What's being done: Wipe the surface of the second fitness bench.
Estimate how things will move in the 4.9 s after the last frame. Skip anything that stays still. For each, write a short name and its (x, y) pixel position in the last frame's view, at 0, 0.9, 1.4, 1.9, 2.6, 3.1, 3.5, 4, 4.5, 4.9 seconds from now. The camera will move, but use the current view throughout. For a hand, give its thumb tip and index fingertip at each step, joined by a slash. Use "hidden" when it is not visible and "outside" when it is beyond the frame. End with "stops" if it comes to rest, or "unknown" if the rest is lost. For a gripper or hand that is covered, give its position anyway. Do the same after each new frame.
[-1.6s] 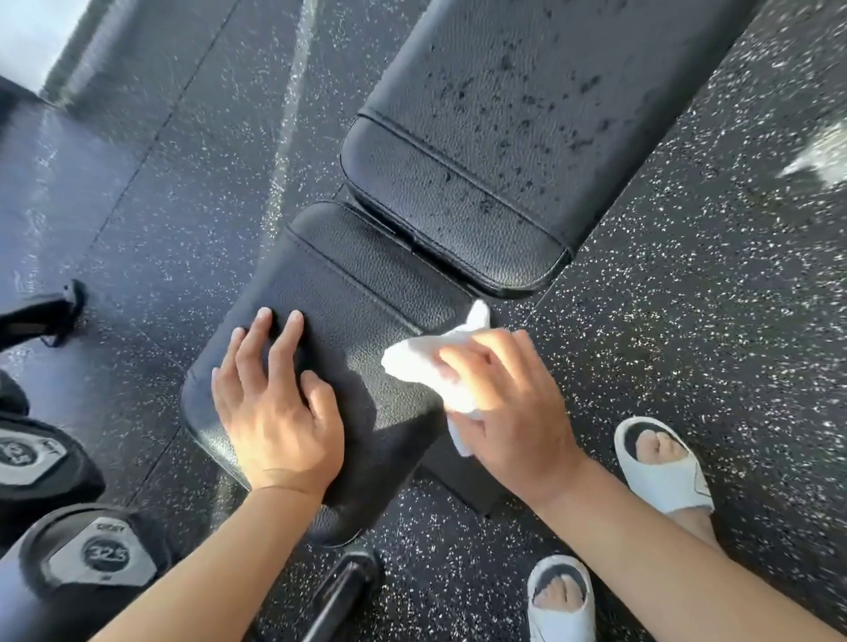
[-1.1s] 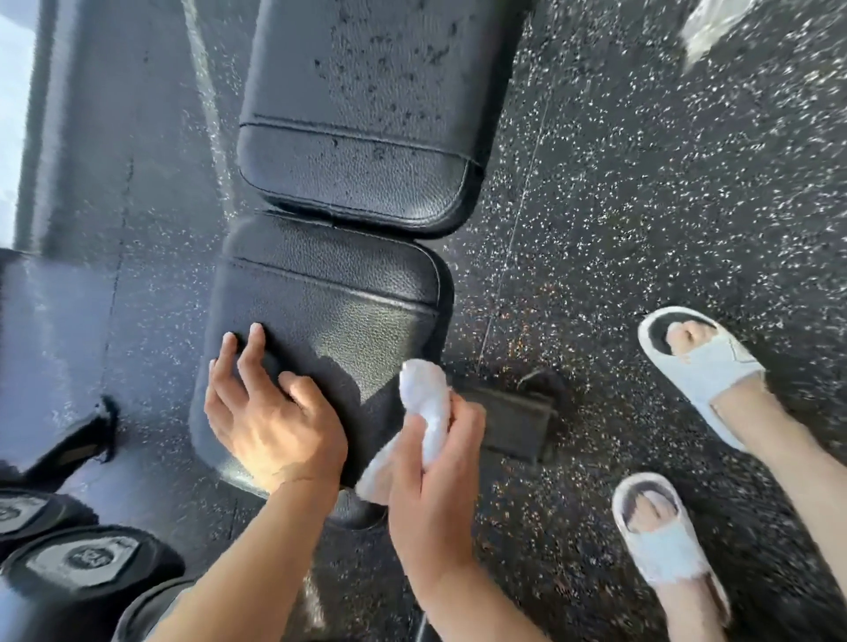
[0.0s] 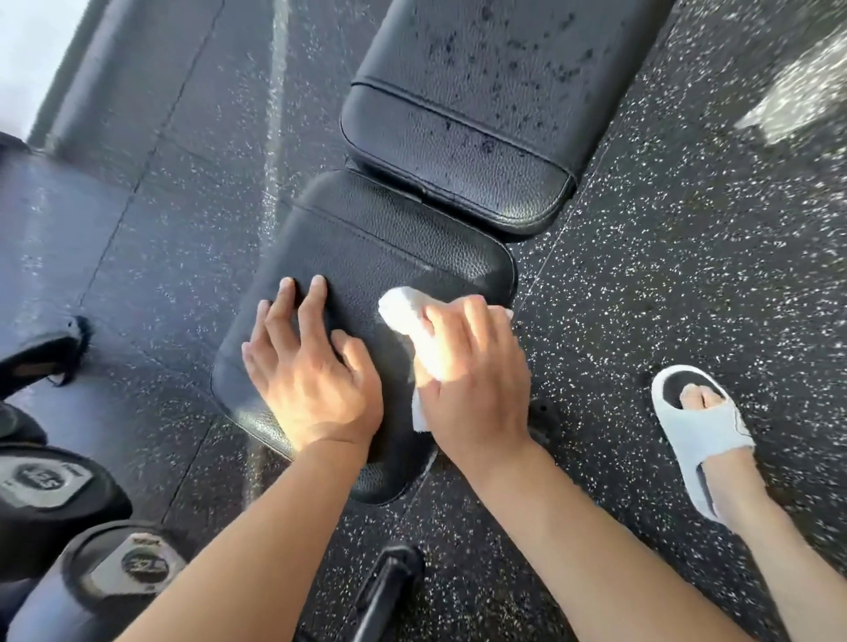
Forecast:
white cleaning cloth: (422, 339) (402, 281) (375, 262) (326, 257) (317, 230) (473, 148) (331, 106) (462, 178) (470, 186) (347, 107)
left hand: (333, 338)/(311, 287) (335, 338)/(308, 286) (343, 335)/(312, 283) (344, 339)/(307, 285) (342, 335)/(317, 292) (386, 227)/(351, 207) stops
right hand: (438, 344)/(434, 308) (421, 293)/(384, 264) (395, 271)/(364, 238) (316, 237)/(292, 232) (303, 228)/(300, 210) (458, 145)/(456, 137) (313, 104)/(327, 88) (451, 159)/(460, 172) (463, 169)/(459, 182) (328, 106)/(331, 99)

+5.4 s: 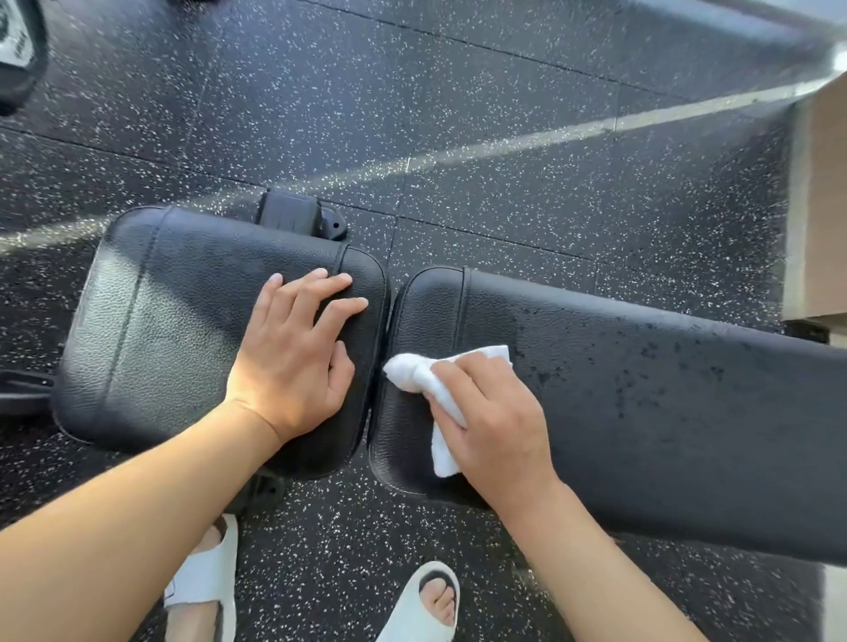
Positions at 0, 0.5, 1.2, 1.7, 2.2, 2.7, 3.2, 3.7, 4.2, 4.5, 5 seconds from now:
white cleaning cloth: (441, 390) (428, 272) (412, 264) (551, 284) (474, 274) (578, 292) (487, 278) (520, 285) (623, 316) (539, 359) (547, 305)
left hand: (336, 345)/(350, 303) (340, 348)/(353, 306) (340, 347)/(355, 305) (433, 314)/(437, 281) (458, 313)/(443, 281) (459, 314)/(450, 278) (457, 314)/(447, 281) stops
right hand: (444, 380)/(445, 379) (427, 266)/(441, 267) (416, 258)/(432, 263) (550, 274)/(559, 280) (474, 245)/(486, 257) (565, 268)/(576, 288) (481, 246)/(494, 266) (519, 254)/(534, 275) (625, 303)/(615, 303) (567, 346)/(543, 369) (550, 301)/(550, 298)

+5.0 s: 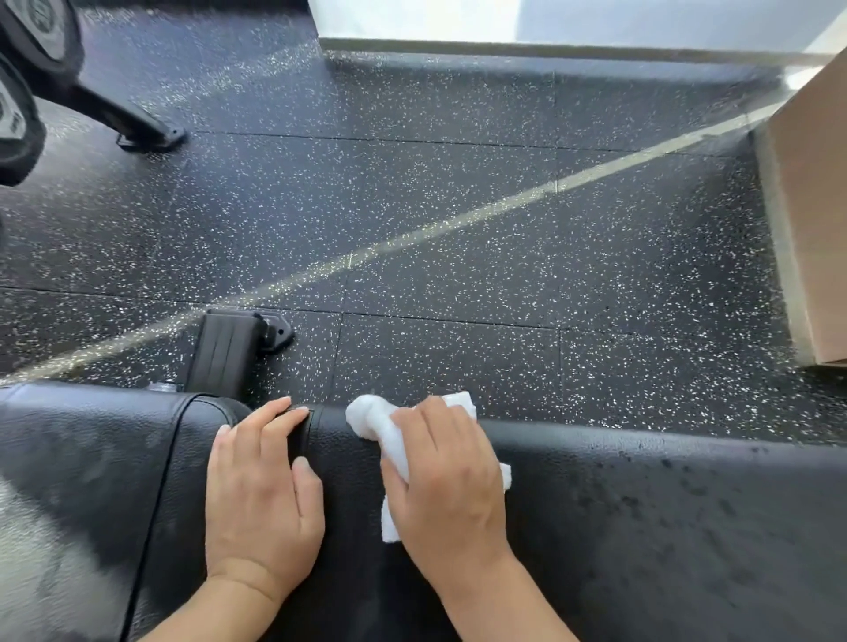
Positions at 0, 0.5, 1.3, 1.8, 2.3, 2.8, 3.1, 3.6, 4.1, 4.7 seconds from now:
white cleaning cloth: (396, 446) (463, 461) (437, 481) (503, 526) outside (327, 620) (581, 568) (339, 623) (547, 515) (775, 486)
left hand: (301, 458)/(298, 416) (300, 459)/(298, 414) (298, 462)/(296, 422) (297, 466)/(295, 425) (298, 465)/(295, 422) (295, 466)/(294, 423) (298, 467)/(294, 424) (293, 467)/(298, 422) (419, 526)/(432, 458) (549, 495)/(544, 435)
right hand: (398, 440)/(400, 435) (460, 448)/(465, 440) (437, 474)/(450, 470) (494, 521)/(501, 502) outside (319, 620)/(322, 588) (569, 563)/(577, 547) (345, 629)/(347, 613) (547, 519)/(561, 507) (775, 489)/(789, 483)

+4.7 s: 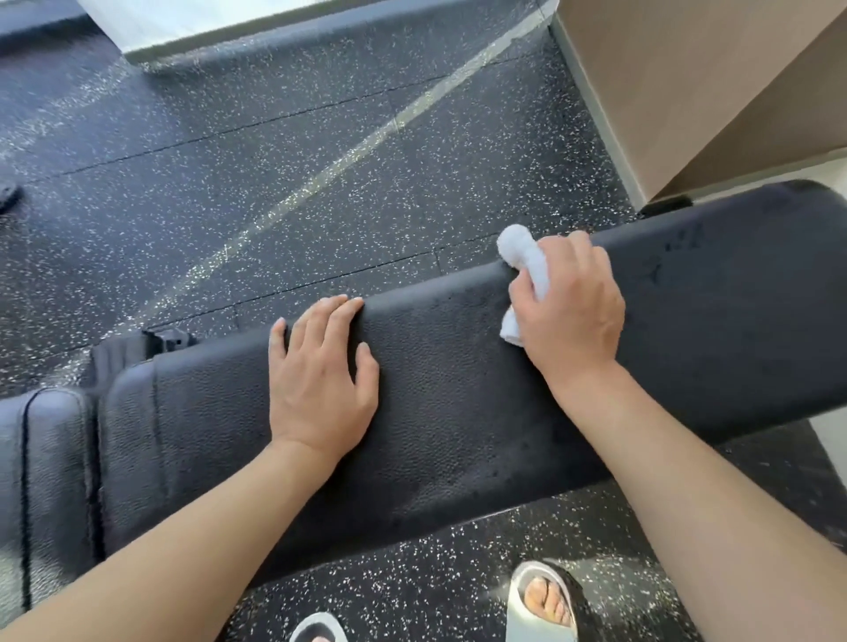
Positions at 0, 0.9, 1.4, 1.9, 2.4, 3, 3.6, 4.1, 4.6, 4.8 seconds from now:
white cleaning cloth: (529, 274) (398, 316) (658, 304) (427, 451) (413, 445) (611, 352) (640, 377) (626, 389) (656, 199) (575, 233)
left hand: (361, 346)/(353, 304) (352, 348)/(346, 309) (349, 351)/(341, 306) (352, 347)/(345, 306) (348, 345)/(348, 306) (350, 348)/(346, 305) (461, 343)/(473, 297) (552, 266)/(533, 249) (550, 264)/(533, 250) (547, 266)/(529, 258)
right hand: (527, 275)/(541, 269) (404, 311)/(409, 309) (658, 296)/(657, 301) (433, 451)/(433, 451) (414, 444)/(424, 428) (617, 358)/(621, 349) (646, 367)/(647, 367) (633, 383)/(639, 381) (658, 197)/(670, 194) (580, 232)/(588, 229)

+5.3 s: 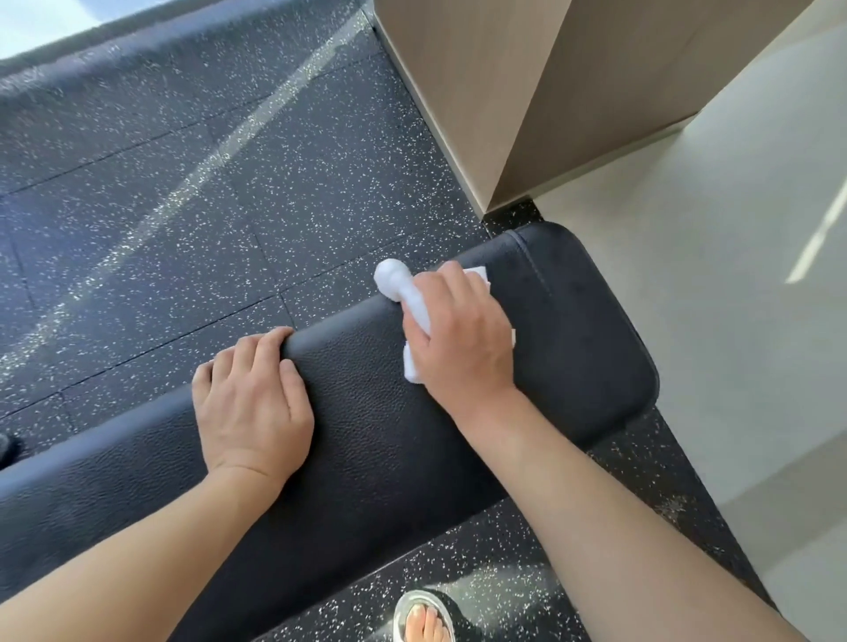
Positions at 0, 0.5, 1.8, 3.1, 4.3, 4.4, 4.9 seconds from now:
white cleaning cloth: (414, 308) (540, 335) (392, 482) (588, 351) (471, 216) (490, 238) (514, 219)
left hand: (281, 364)/(280, 339) (281, 364)/(279, 340) (281, 363)/(280, 335) (417, 264)/(415, 301) (416, 269)/(419, 288) stops
right hand: (415, 307)/(427, 301) (535, 331)/(547, 331) (406, 479)/(405, 473) (588, 333)/(599, 339) (468, 203)/(483, 204) (487, 233)/(495, 234) (510, 210)/(523, 218)

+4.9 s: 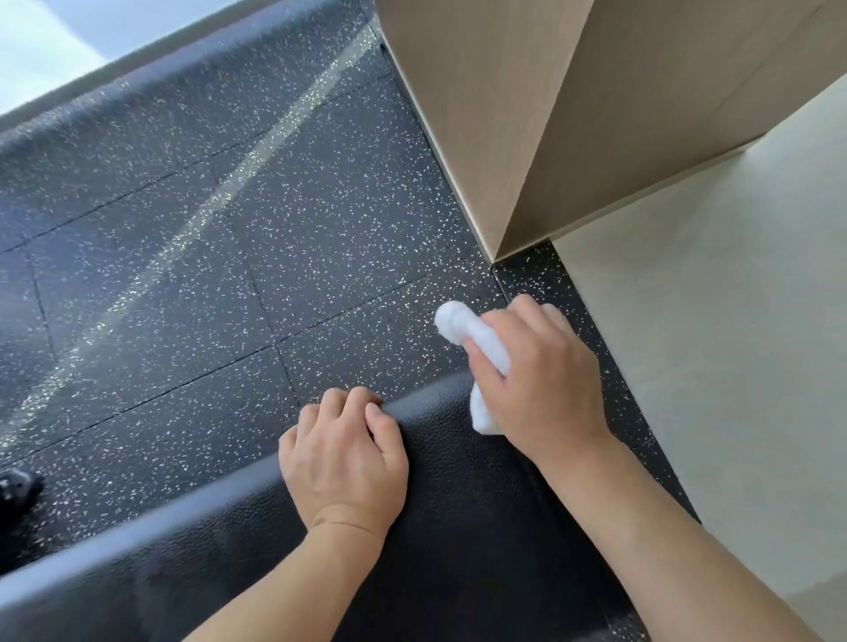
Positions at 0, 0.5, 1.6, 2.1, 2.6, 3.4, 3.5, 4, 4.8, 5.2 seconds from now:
white cleaning cloth: (484, 351) (466, 358) (313, 427) (314, 423) outside outside outside (55, 584) (510, 608) (592, 583)
left hand: (365, 408)/(374, 418) (370, 415)/(379, 415) (162, 548)/(177, 502) (74, 594)/(88, 537) outside outside outside outside (410, 528)/(445, 471) (495, 498)/(521, 436)
right hand: (480, 339)/(497, 350) (462, 341)/(481, 355) (301, 406)/(331, 420) (300, 408)/(332, 428) outside/(19, 573) outside outside (42, 573)/(79, 570) (515, 610)/(530, 596) (601, 580)/(613, 575)

